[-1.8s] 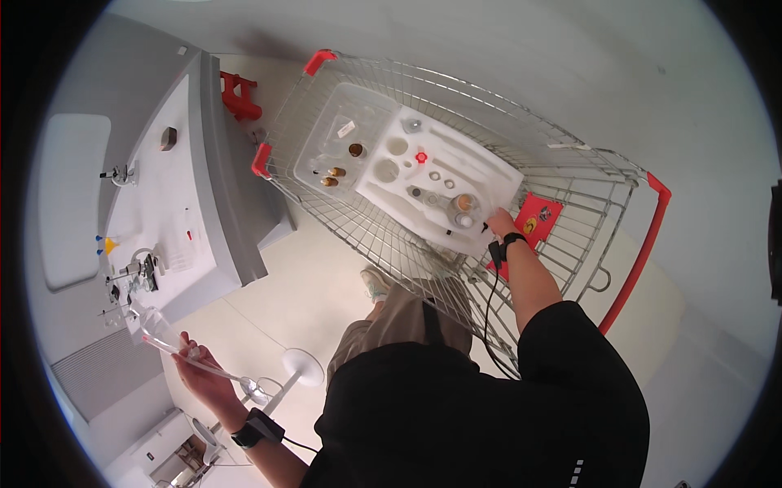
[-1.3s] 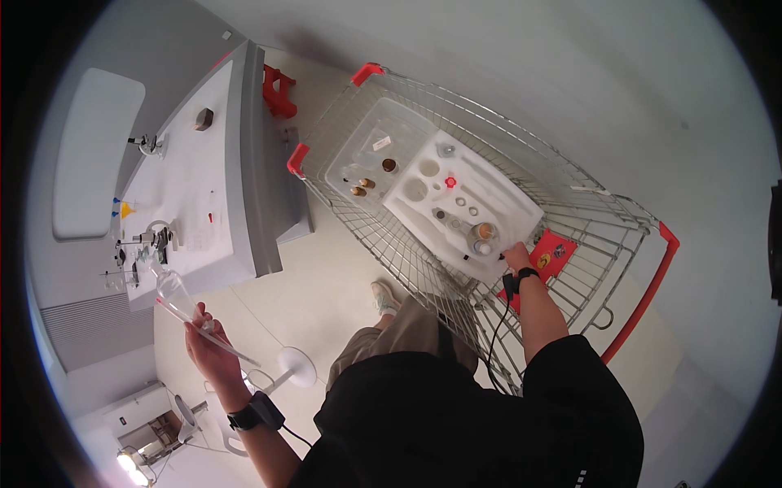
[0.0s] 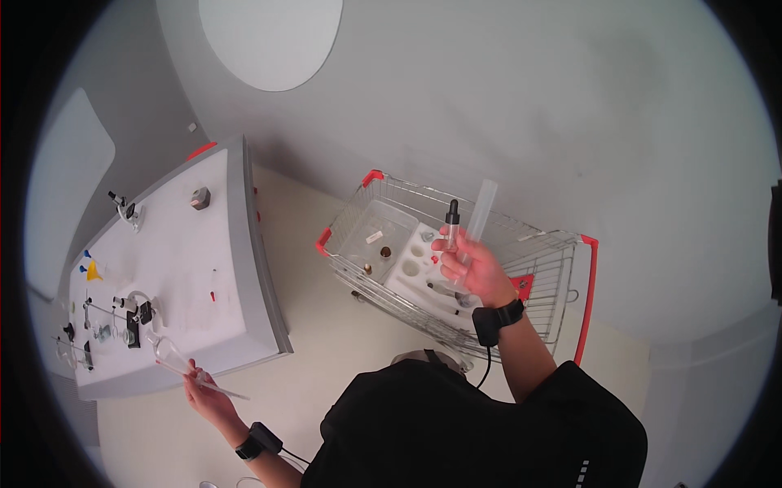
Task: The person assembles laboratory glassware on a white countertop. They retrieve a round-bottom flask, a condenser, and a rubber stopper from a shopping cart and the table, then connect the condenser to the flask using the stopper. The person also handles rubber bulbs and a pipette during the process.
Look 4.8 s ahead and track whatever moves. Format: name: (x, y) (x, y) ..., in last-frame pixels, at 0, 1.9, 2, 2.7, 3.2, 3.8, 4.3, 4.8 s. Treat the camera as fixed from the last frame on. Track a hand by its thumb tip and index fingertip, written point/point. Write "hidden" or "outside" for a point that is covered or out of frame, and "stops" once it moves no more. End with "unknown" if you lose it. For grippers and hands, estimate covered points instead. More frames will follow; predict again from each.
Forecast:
glass separating funnel with red-tipped thermometer: (186, 367) outside outside (129, 475) (100, 433) hidden hidden hidden
clear dropper bottle with black cap: (452, 227) (202, 367) (200, 368) (173, 340) (174, 340) (157, 340) stops
translucent plastic graduated cylinder: (479, 220) (165, 373) (163, 372) (142, 347) (144, 347) (95, 389) (83, 360) (74, 341)
left hand: (183, 377)/(192, 370) outside outside (132, 477)/(134, 475) (102, 438)/(104, 435) unknown
right hand: (464, 234)/(444, 231) (213, 374)/(213, 368) (211, 374)/(211, 369) (182, 343)/(178, 335) (184, 345)/(181, 332) (123, 372)/(126, 374) (110, 362)/(111, 357) (95, 339)/(95, 333)

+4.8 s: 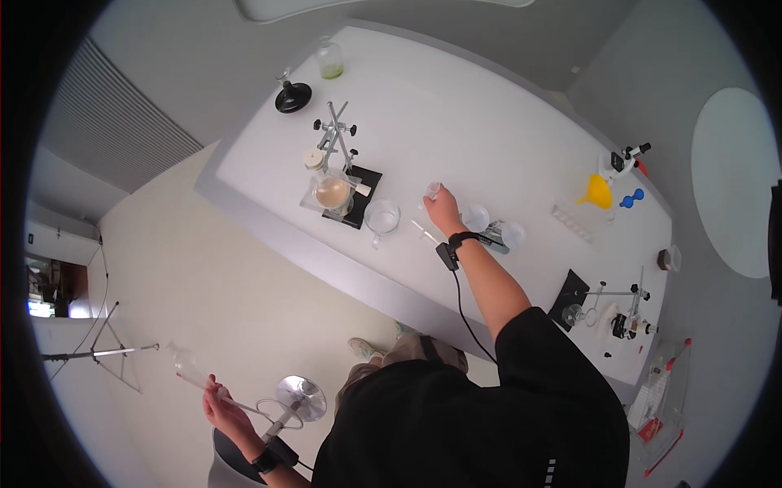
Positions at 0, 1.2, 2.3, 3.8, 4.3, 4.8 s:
glass separating funnel with red-tipped thermometer: (202, 378) (216, 266) (289, 200) (292, 195) (291, 198) (284, 197)
translucent plastic graduated cylinder: (431, 195) (416, 187) (416, 187) (416, 187) hidden hidden
glass coil condenser: (430, 235) (430, 235) (391, 208) (500, 274) (437, 243) (327, 107)
left hand: (205, 392)/(211, 383) (217, 272)/(224, 276) (291, 202)/(292, 209) (296, 207)/(290, 208) (297, 214)/(292, 208) (292, 209)/(287, 205)
right hand: (425, 199)/(432, 190) (454, 268)/(462, 256) (427, 222)/(399, 201) (533, 291)/(536, 270) (497, 273)/(505, 245) (359, 116)/(388, 99)

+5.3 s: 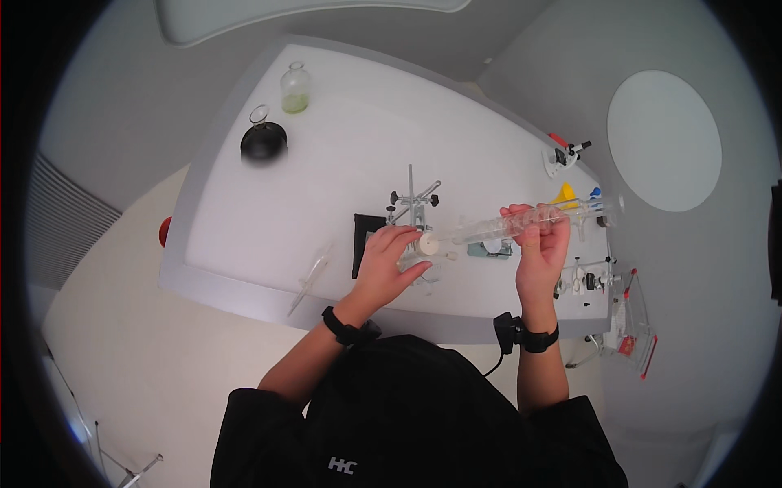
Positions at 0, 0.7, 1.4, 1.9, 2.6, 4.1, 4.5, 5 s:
glass coil condenser: (519, 222) (520, 224) (511, 201) (531, 205) (520, 216) (527, 226) (527, 224) (526, 241)
right hand: (531, 224)/(537, 204) (516, 233)/(523, 211) (491, 218)/(497, 202) (518, 213)/(521, 197) (538, 212)/(530, 206) (471, 235)/(494, 216) (478, 232)/(495, 214) (479, 248)/(496, 231)

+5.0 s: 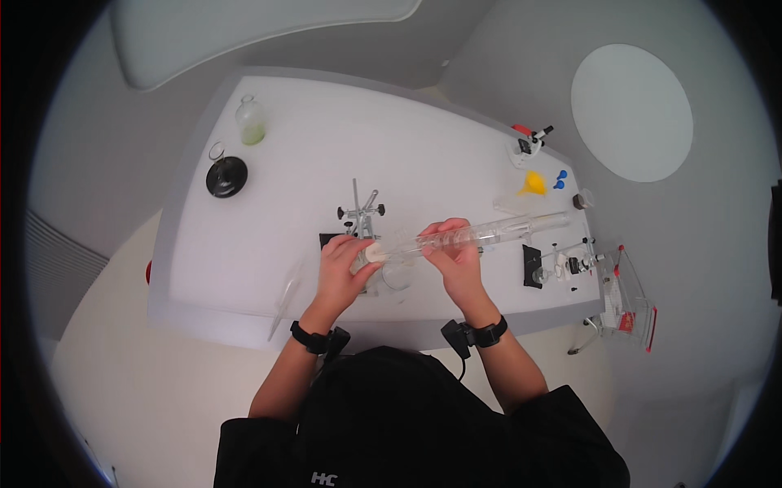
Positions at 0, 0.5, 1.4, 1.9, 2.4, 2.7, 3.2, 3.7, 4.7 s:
glass coil condenser: (474, 235) (479, 248) (491, 252) (568, 246) (582, 243) (592, 237) (574, 232) (530, 210) (495, 263)
left hand: (377, 266)/(370, 243) (390, 321)/(399, 318) (454, 319)/(454, 312) (537, 309)/(536, 304) (555, 309)/(553, 307) (566, 305)/(561, 302) (549, 306)/(544, 301) (492, 304)/(483, 298) (374, 328)/(368, 322)
right hand: (426, 250)/(441, 230) (428, 297)/(435, 266) (490, 305)/(490, 276) (584, 270)/(574, 258) (594, 266)/(584, 248) (603, 259)/(593, 243) (585, 255)/(574, 238) (540, 248)/(519, 219) (487, 272)/(494, 256)

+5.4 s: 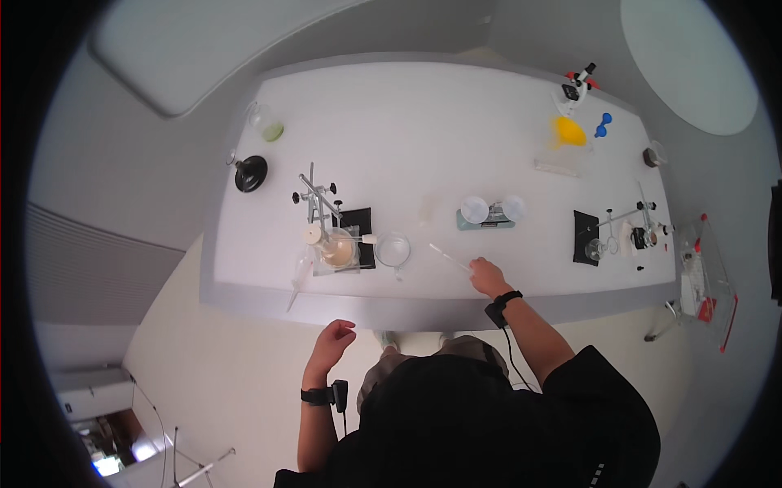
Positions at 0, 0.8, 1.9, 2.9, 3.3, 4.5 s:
left hand: (354, 337)/(354, 329) (383, 353)/(382, 346) (595, 334)/(589, 332) (701, 304)/(698, 303) (707, 297)/(705, 296) (692, 290)/(693, 291)
right hand: (473, 277)/(474, 270) (480, 265)/(478, 249) (575, 399)/(570, 404) (628, 398)/(626, 398) (654, 387)/(653, 388) (706, 331)/(706, 329)

